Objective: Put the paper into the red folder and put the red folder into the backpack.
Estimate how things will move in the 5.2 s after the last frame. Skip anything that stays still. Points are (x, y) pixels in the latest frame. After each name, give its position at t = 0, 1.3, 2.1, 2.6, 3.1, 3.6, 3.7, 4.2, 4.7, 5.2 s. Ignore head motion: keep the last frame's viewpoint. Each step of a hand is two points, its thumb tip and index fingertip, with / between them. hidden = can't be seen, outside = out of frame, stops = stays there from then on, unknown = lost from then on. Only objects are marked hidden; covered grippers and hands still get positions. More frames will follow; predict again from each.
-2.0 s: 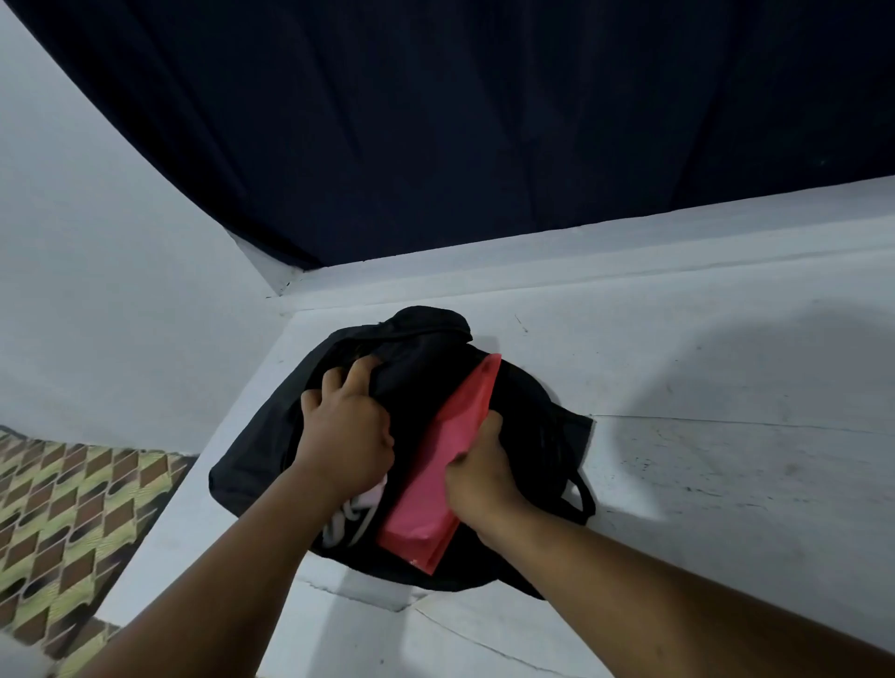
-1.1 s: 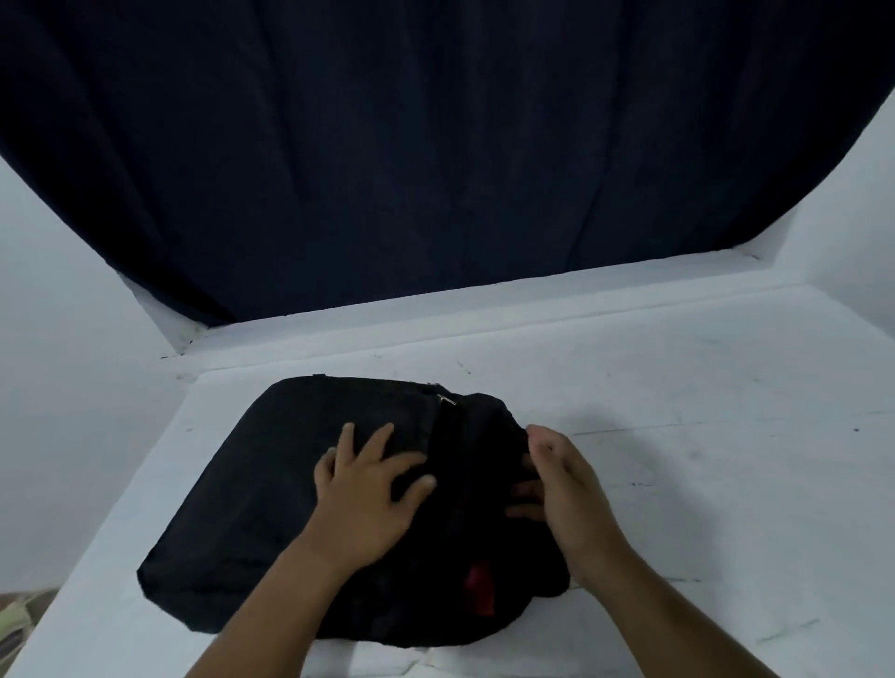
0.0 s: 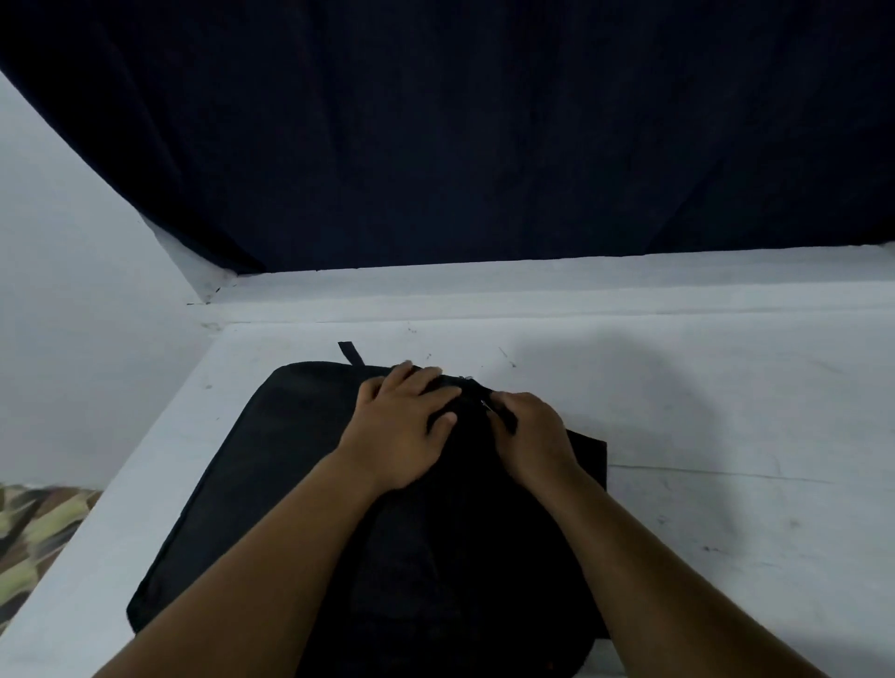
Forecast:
black backpack: (385, 531) (397, 513) (397, 505) (393, 519) (385, 527) (386, 519) (389, 515) (397, 502) (400, 499) (389, 499)
left hand: (453, 409)/(460, 380) (459, 415)/(475, 424) (470, 395)/(469, 407) (469, 389)/(473, 401) (473, 387)/(466, 404) (445, 394)/(445, 400) (449, 387)/(444, 396) (446, 384)/(448, 385) (451, 368)/(458, 381) (446, 367)/(457, 382)
right hand: (486, 410)/(479, 409) (508, 433)/(491, 435) (520, 468)/(496, 471) (540, 575)/(511, 583) (542, 613)/(514, 620) (520, 435)/(494, 423) (507, 407)/(485, 399) (477, 386)/(459, 388) (505, 385)/(504, 388) (620, 468)/(611, 472)

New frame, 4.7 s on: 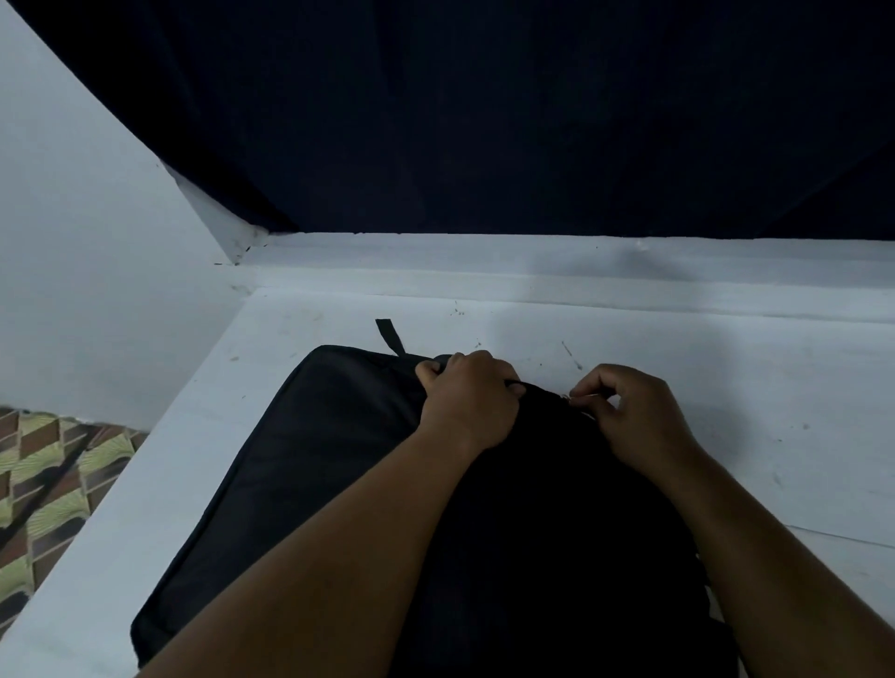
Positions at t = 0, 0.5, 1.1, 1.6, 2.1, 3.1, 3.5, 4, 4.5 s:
black backpack: (441, 524) (429, 526) (416, 527) (465, 546) (436, 522) (458, 524) (432, 542) (413, 598) (384, 494)
left hand: (510, 373)/(516, 387) (505, 371)/(517, 391) (709, 564)/(708, 574) (602, 388)/(645, 402) (658, 472)/(719, 451) (493, 359)/(481, 332) (356, 403)/(344, 405) (308, 502)/(324, 485) (278, 470)/(292, 390)
right hand: (575, 399)/(575, 404) (725, 527)/(718, 538) outside outside (739, 647)/(720, 656) (670, 619)/(661, 610) (533, 561)/(597, 533) (488, 550)/(520, 549) (478, 524)/(552, 445)

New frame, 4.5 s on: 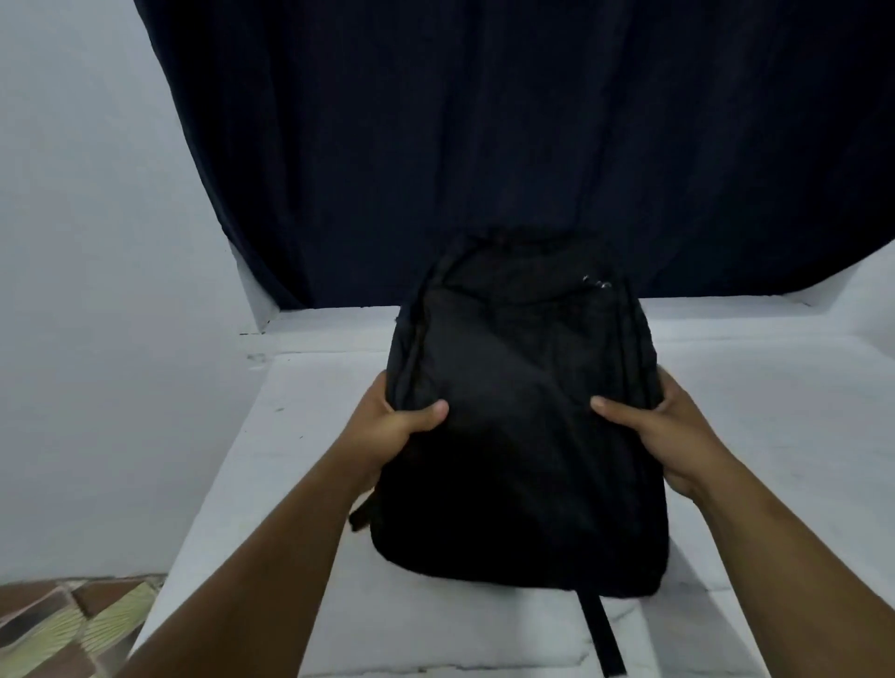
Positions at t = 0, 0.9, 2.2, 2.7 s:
black backpack: (520, 417) (531, 336) (697, 220) (649, 273)
left hand: (452, 412)/(431, 375) (474, 397)/(445, 344) (654, 267)/(618, 262) (617, 282)/(597, 292)
right hand: (588, 407)/(608, 368) (616, 388)/(618, 338) (763, 259)/(756, 243) (701, 278)/(700, 276)

